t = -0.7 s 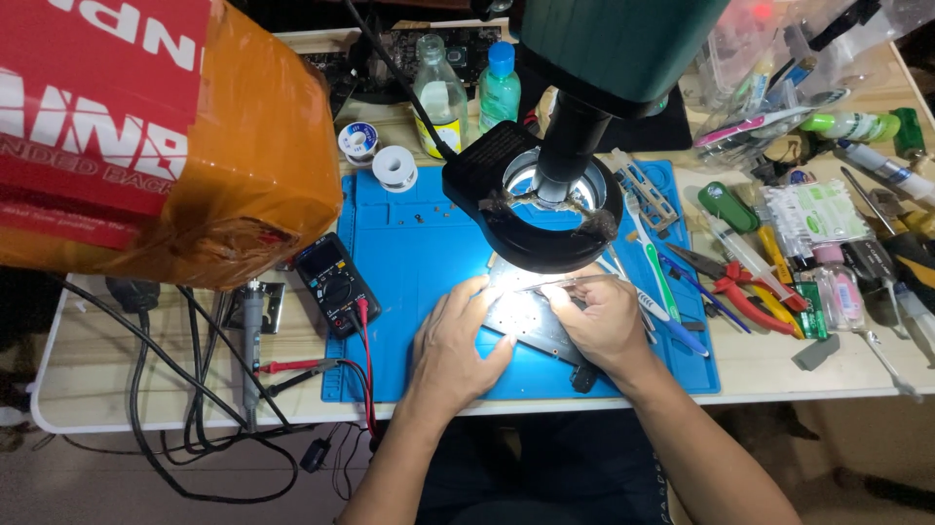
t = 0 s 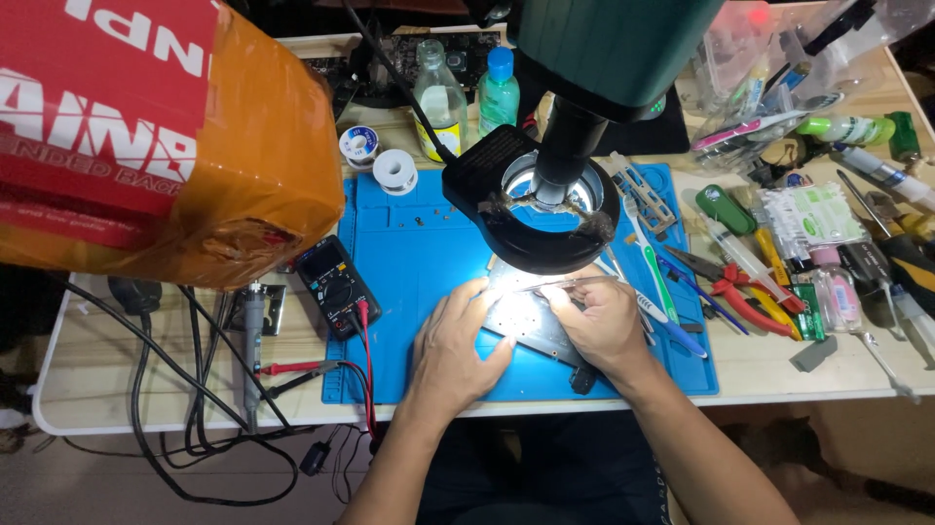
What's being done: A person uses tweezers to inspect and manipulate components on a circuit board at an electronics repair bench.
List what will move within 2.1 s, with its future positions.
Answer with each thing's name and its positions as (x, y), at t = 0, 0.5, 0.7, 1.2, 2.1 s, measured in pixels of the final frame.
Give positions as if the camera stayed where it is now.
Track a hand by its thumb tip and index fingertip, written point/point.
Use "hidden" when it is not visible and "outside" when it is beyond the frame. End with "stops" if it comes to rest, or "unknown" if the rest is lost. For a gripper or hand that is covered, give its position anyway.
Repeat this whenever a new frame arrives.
metal tweezers: (574, 283) (606, 272) (641, 264) (684, 262) hidden
left hand: (506, 341)/(498, 295) (506, 340)/(498, 294) (506, 340)/(498, 294) (508, 335)/(499, 286) (110, 441)/(117, 438)
right hand: (554, 288)/(548, 286) (568, 270)/(566, 263) (591, 261)/(594, 255) (669, 289)/(682, 251) (570, 470)/(572, 439)

